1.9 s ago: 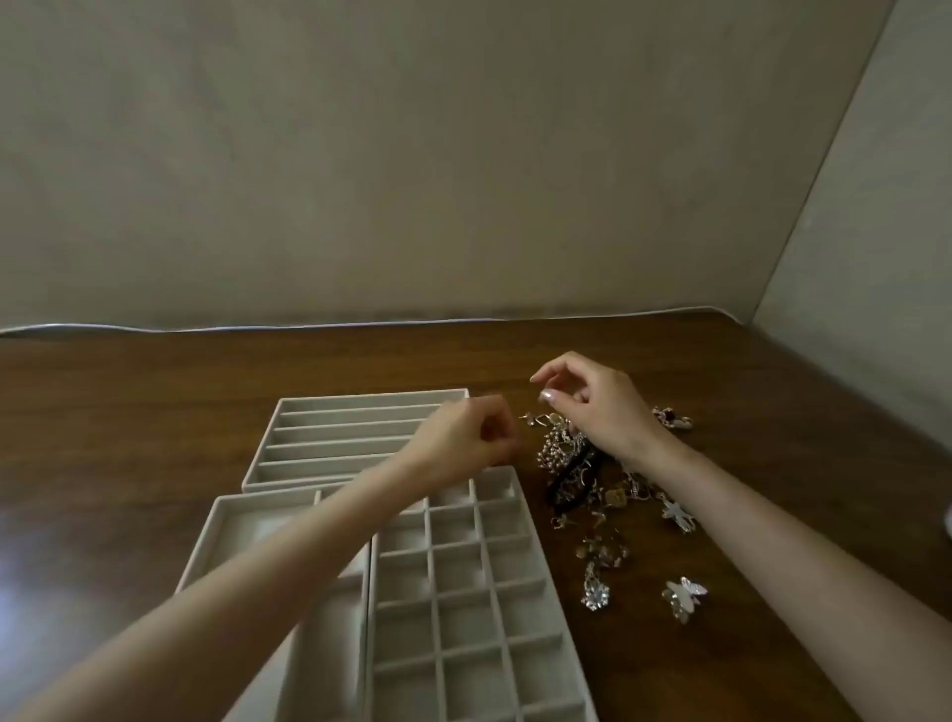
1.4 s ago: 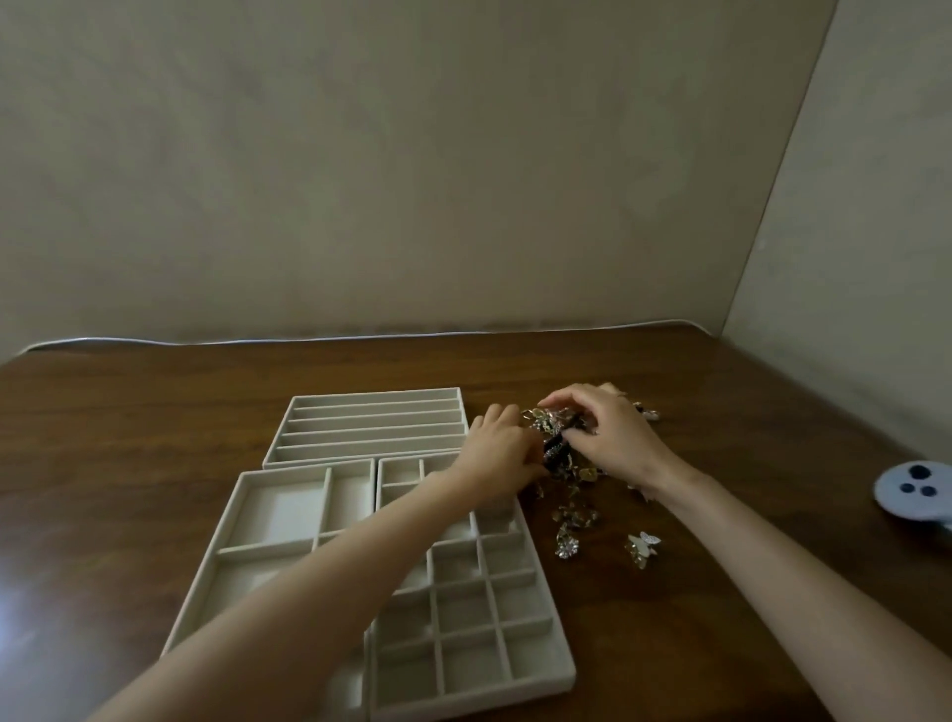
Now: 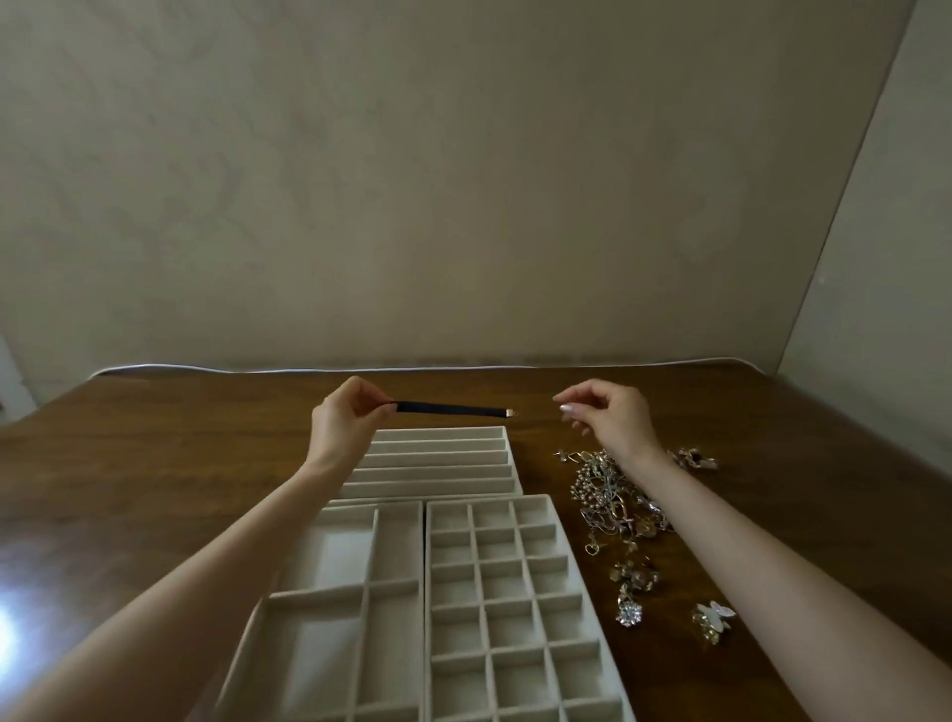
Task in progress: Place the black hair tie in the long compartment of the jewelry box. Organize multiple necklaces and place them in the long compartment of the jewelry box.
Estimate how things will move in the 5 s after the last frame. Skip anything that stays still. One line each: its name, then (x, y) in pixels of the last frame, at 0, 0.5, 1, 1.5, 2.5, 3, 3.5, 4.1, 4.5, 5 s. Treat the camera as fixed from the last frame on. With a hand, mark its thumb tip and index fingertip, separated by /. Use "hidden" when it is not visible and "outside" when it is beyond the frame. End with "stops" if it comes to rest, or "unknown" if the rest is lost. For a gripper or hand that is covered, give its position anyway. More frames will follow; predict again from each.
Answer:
black band hair tie: (439, 408) (398, 423) (391, 429) (392, 442) stops
brown cord necklace: hidden hidden hidden hidden (642, 417) (505, 434) (422, 398) (382, 407) (392, 439) (391, 451)
left hand: (393, 406)/(386, 404) (358, 430)/(357, 432) (352, 428)/(357, 414) (391, 437)/(382, 426) (611, 424)/(589, 385) (515, 405)/(520, 404) (397, 375)/(403, 380) (354, 423)/(362, 419) (360, 444)/(368, 448) (367, 452)/(375, 447)
right hand: (570, 408)/(560, 403) (507, 414)/(496, 414) (519, 408)/(504, 404) (648, 433)/(631, 426) (602, 360)/(596, 350) (507, 376)/(498, 364) (487, 408)/(477, 399) (468, 408)/(460, 409) (471, 436)/(463, 435) (493, 439)/(467, 437)

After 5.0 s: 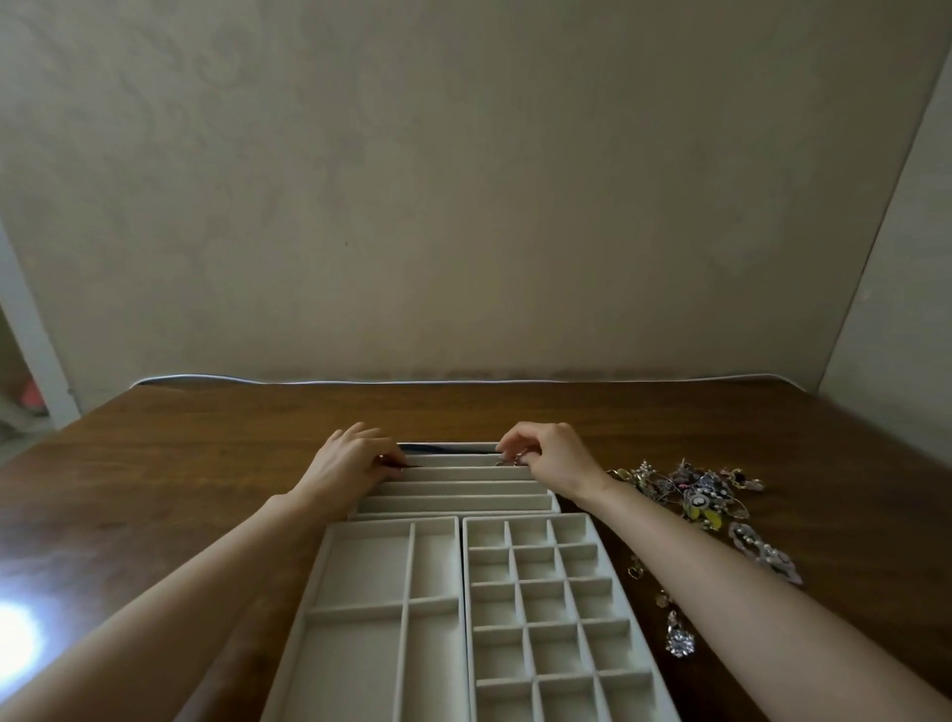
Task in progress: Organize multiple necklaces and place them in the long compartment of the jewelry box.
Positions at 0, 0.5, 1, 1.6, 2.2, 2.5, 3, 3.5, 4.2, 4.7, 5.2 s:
brown cord necklace: (451, 466) (464, 468) (496, 480) stops
pearl bead necklace: (635, 511) (635, 511) (635, 511) (638, 521) (610, 444) (568, 421) (514, 414) (462, 456) (484, 507) stops
left hand: (400, 466)/(407, 460) (408, 455)/(404, 457) (402, 454)/(400, 456) (505, 457)/(499, 440) (563, 448)/(550, 410) (541, 417)/(543, 424) (453, 407)/(449, 417) (383, 450)/(387, 447) (425, 453)/(421, 458) (543, 456)/(541, 458) (608, 478)/(602, 462)
right hand: (527, 455)/(500, 452) (565, 438)/(536, 443) (620, 435)/(595, 438) (602, 509)/(612, 503) (585, 408)/(584, 412) (554, 424)/(552, 411) (554, 417)/(548, 412) (533, 443)/(524, 438) (568, 452)/(557, 450) (632, 462)/(636, 460) (638, 469)/(634, 466)

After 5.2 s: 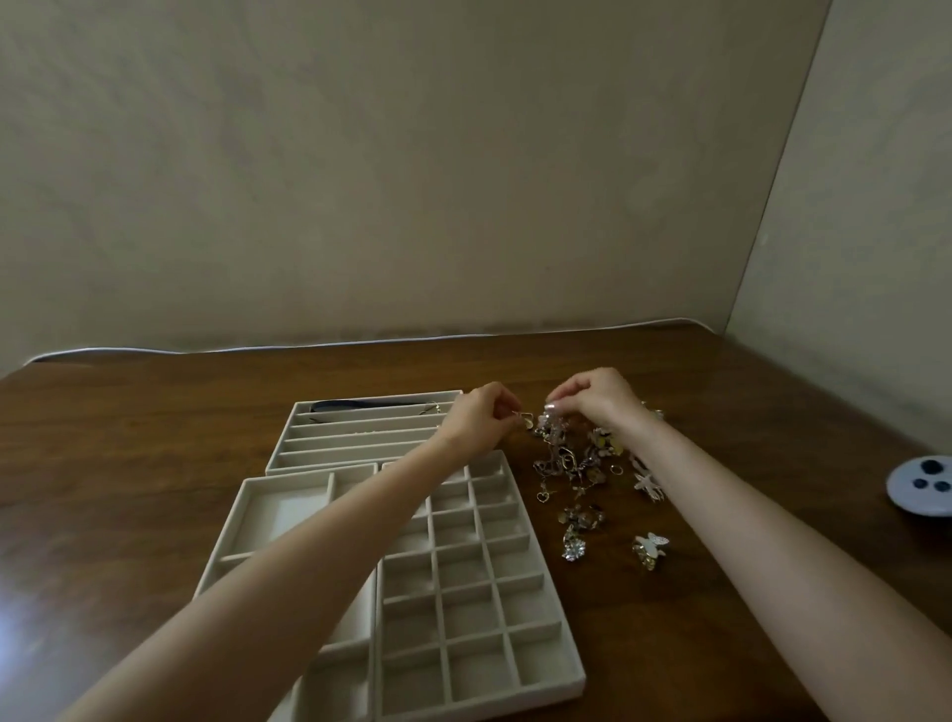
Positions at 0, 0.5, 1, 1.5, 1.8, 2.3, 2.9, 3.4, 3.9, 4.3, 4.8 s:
silver multi-strand chain necklace: (552, 424) (526, 394) (505, 357) (436, 358) (398, 384) (375, 419) (377, 423) (372, 437) (366, 444) stops
left hand: (522, 417)/(518, 403) (519, 401)/(521, 405) (469, 342)/(479, 345) (369, 356)/(374, 362) (327, 381)/(327, 382) (307, 424)/(301, 417) (320, 416)/(316, 405) (304, 437)/(308, 437) (361, 404)/(354, 414) (446, 407)/(440, 410) (537, 424)/(532, 421)
right hand: (550, 407)/(547, 405) (534, 361)/(521, 350) (549, 348)/(552, 351) (524, 353)/(523, 349) (486, 381)/(480, 371) (473, 403)/(462, 400) (460, 401)/(451, 397) (459, 426)/(452, 429) (519, 399)/(501, 405) (592, 403)/(574, 405) (638, 427)/(642, 425)

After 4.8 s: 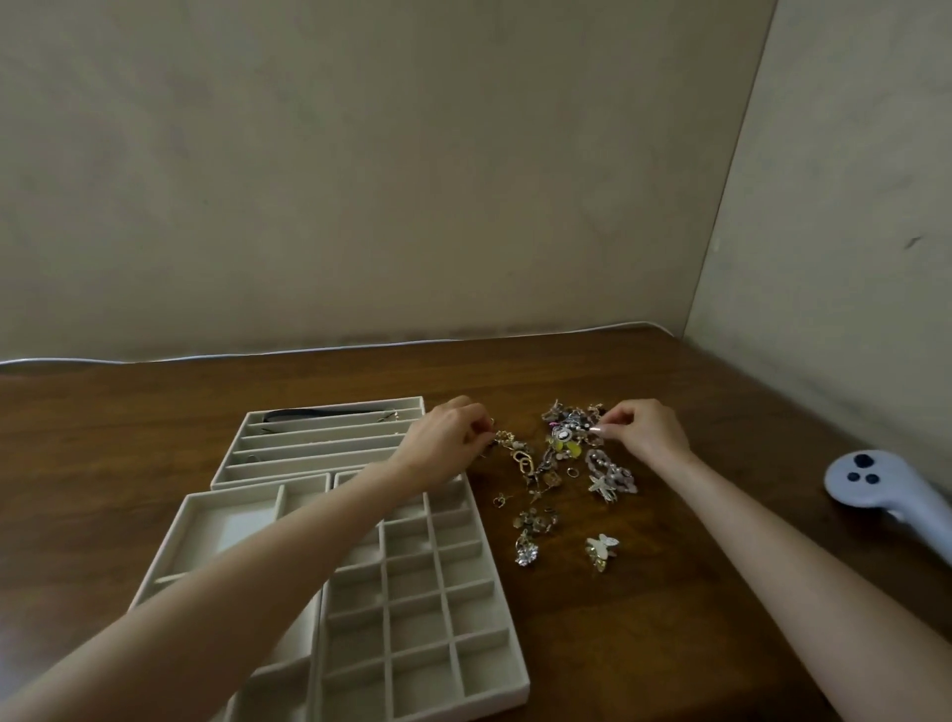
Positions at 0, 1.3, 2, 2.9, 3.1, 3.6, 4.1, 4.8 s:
thin chain necklace with small beads: hidden hidden (554, 455) (524, 401) (519, 393) (505, 388) (452, 354) (271, 408)
left hand: (494, 429)/(490, 426) (488, 443)/(490, 433) (444, 403)/(453, 402) (488, 413)/(488, 398) (525, 416)/(516, 393) (479, 375)/(486, 386) (388, 340)/(397, 351) (258, 414)/(255, 407)
right hand: (595, 430)/(599, 427) (552, 446)/(538, 444) (543, 444)/(547, 444) (523, 384)/(523, 383) (513, 380)/(515, 378) (508, 384)/(511, 382) (528, 373)/(518, 368) (426, 394)/(418, 390)

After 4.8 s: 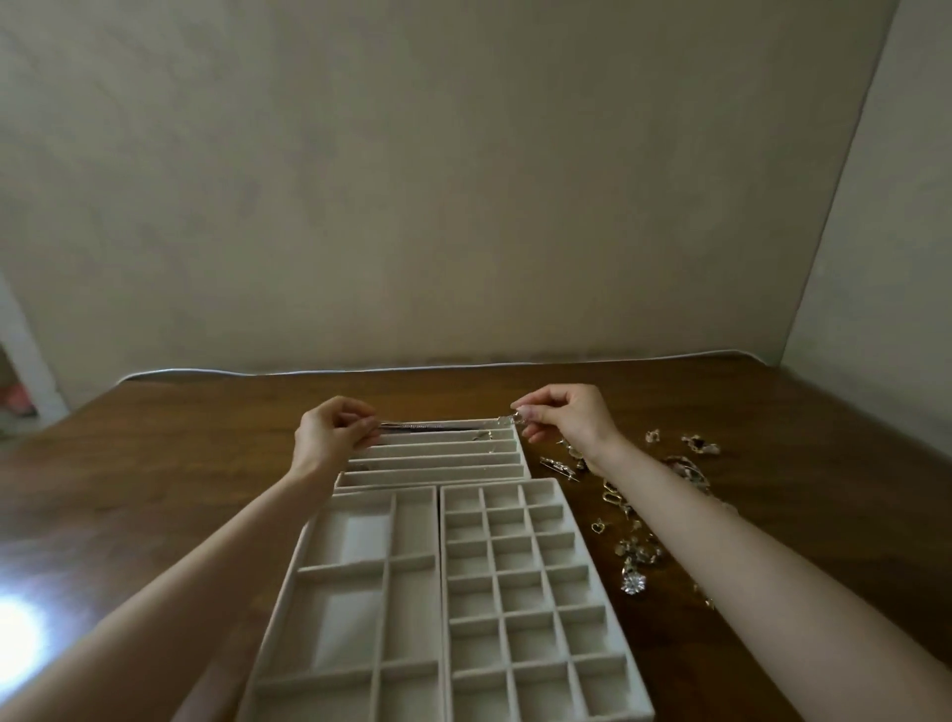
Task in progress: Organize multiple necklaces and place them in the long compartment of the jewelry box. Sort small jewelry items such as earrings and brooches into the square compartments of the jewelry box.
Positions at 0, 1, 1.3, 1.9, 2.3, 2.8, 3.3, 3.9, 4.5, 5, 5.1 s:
thin chain necklace with small beads: (448, 424) (451, 456) (441, 469) (447, 462) (444, 471) (459, 482) stops
long gold pearl hair clip: (559, 467) (559, 467) (559, 467) (559, 467) (559, 467) (559, 467) (560, 469) (528, 428) (409, 504) (413, 529) (422, 524)
left hand: (372, 427)/(371, 420) (386, 439)/(386, 442) (413, 450)/(397, 445) (382, 443)/(378, 448) (384, 451)/(382, 450) (454, 446)/(453, 446) (565, 452)/(563, 439) (529, 430)/(521, 418) (427, 498)/(411, 489) (428, 491)/(413, 493) (427, 487)/(415, 490)
right hand: (524, 416)/(517, 412) (515, 436)/(514, 440) (474, 463)/(495, 466) (507, 441)/(508, 440) (507, 449)/(505, 446) (592, 422)/(589, 427) (618, 434)/(612, 437) (615, 439)/(611, 442) (605, 452)/(599, 452) stops

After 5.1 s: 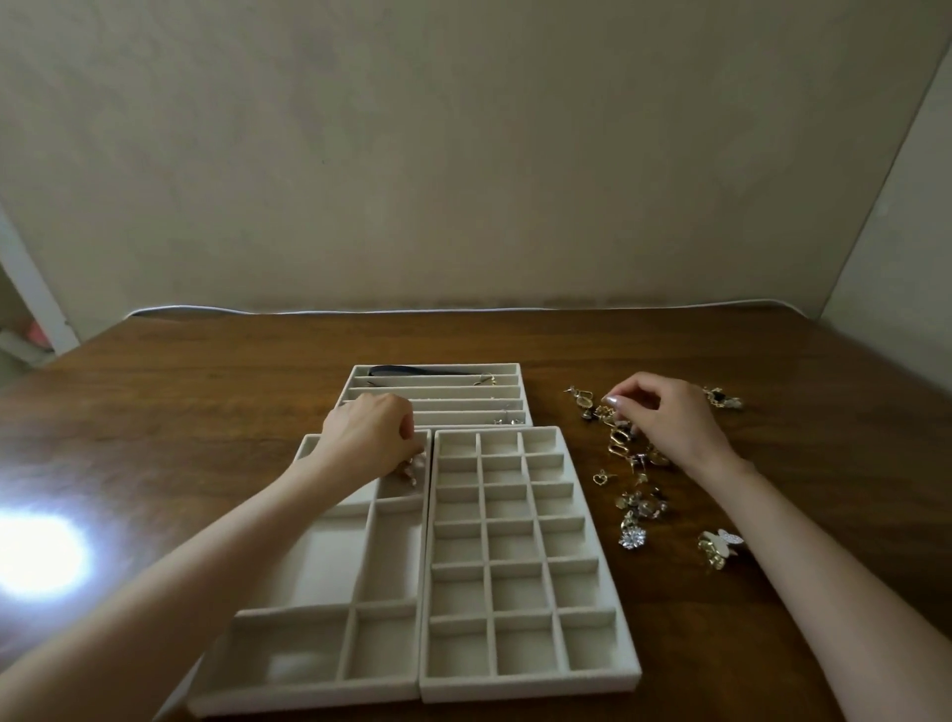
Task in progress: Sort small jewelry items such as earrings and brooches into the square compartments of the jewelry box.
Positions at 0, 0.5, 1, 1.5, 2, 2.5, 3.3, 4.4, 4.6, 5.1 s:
blue crystal flower brooch: (632, 536) (632, 536) (622, 523) (474, 483) (400, 537) (383, 549) (385, 650) stops
white and gold butterfly clip: (720, 546) (720, 546) (720, 546) (720, 546) (720, 546) (720, 546) hidden (613, 504) (589, 496) (409, 495)
left hand: (422, 431)/(409, 433) (528, 421)/(513, 415) (639, 510)/(627, 503) (483, 472)/(477, 476) (414, 514)/(416, 524) (396, 522)/(399, 542) (471, 491)/(475, 504) (628, 531)/(625, 484) (611, 522)/(597, 493) (416, 503)/(414, 489)
right hand: (611, 400)/(604, 401) (615, 397)/(608, 397) (616, 394)/(612, 397) (572, 408)/(567, 406) (489, 514)/(475, 499) (366, 573)/(386, 560) (506, 508)/(510, 510) (605, 502)/(626, 491) (596, 496)/(605, 494) (577, 456)/(574, 458)

